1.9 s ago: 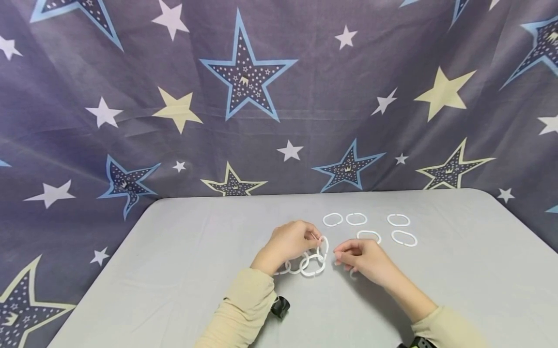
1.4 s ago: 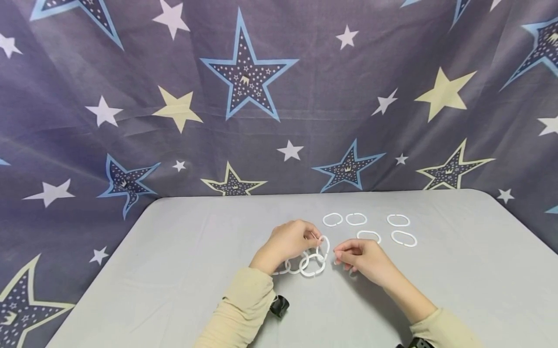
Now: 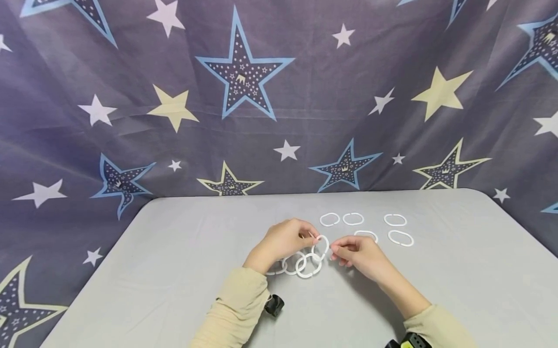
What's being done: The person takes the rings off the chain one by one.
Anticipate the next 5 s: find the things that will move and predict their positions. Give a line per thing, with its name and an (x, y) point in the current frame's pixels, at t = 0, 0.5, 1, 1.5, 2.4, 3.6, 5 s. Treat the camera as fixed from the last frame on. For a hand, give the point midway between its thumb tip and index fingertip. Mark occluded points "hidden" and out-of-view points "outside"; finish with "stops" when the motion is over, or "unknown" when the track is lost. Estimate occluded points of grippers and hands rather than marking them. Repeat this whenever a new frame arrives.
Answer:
chain of white plastic rings: (301, 263) (299, 263) (293, 261) (288, 262) (288, 262) (288, 263) (293, 262)
white plastic ring: (320, 246) (317, 244) (308, 238) (303, 234) (303, 234) (301, 243) (295, 247)
left hand: (313, 240) (311, 238) (304, 231) (301, 229) (304, 229) (300, 236) (275, 249)
right hand: (325, 248) (320, 253) (304, 252) (299, 243) (297, 245) stops

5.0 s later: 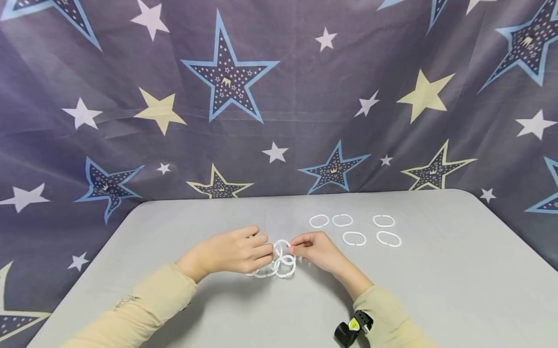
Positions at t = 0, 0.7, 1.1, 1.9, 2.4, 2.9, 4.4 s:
white plastic ring: (281, 248) (276, 250) (275, 249) (275, 245) (275, 237) (276, 224) (299, 225)
left hand: (262, 251) (259, 250) (258, 249) (255, 245) (257, 233) (262, 223) (293, 230)

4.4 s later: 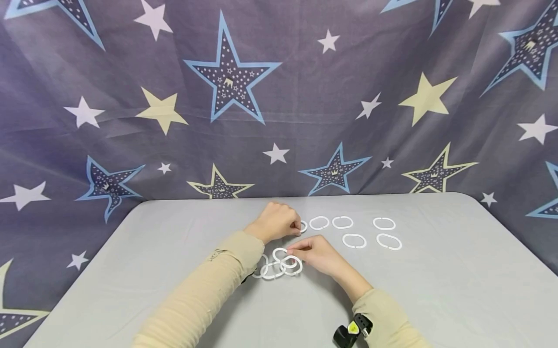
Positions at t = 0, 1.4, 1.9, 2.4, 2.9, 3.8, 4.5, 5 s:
white plastic ring: (282, 255) (284, 254) (285, 253) (285, 252) (285, 249) (290, 242) (291, 248) (293, 255)
left hand: (294, 232) (275, 245) (276, 258) (279, 262) (276, 258) (273, 254) (272, 251) (272, 248)
right hand: (281, 251) (283, 251) (284, 251) (284, 251) (285, 248) (292, 244) (294, 250) (295, 260)

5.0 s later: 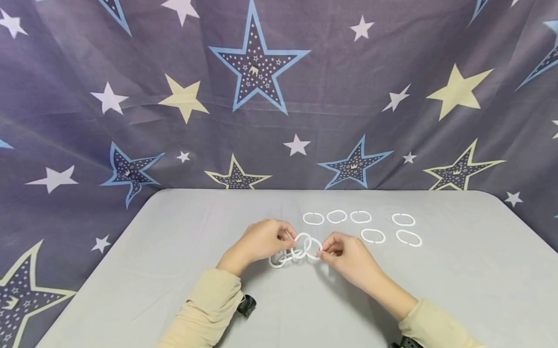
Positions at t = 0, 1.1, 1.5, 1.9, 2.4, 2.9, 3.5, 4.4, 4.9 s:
white plastic ring: (313, 248) (316, 258) (317, 255) (315, 254) (319, 252) (327, 248) (331, 238) (339, 235) (347, 228)
right hand: (315, 253) (316, 264) (318, 260) (315, 260) (321, 256) (327, 246) (331, 234) (336, 228) (343, 222)

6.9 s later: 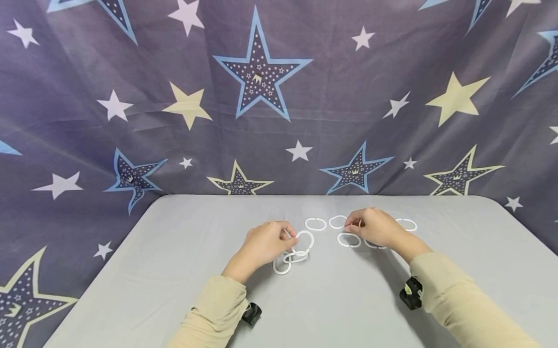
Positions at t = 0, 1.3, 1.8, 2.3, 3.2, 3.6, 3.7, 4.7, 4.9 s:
right hand: (340, 228) (322, 242) (311, 245) (303, 247) (298, 253) (297, 255) (297, 255) (298, 252) (297, 251)

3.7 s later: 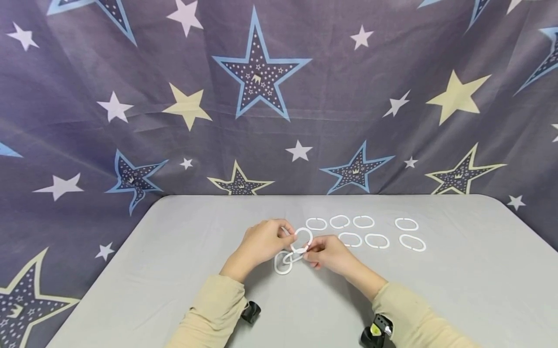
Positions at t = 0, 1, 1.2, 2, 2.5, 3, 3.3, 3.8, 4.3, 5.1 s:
white plastic ring: (303, 240) (300, 237) (299, 236) (296, 234) (293, 237) (292, 240) (291, 238) (290, 237) (287, 233) (287, 227)
left hand: (291, 235) (288, 234) (288, 232) (286, 230) (283, 234) (281, 236) (280, 234) (280, 234) (277, 230) (276, 223)

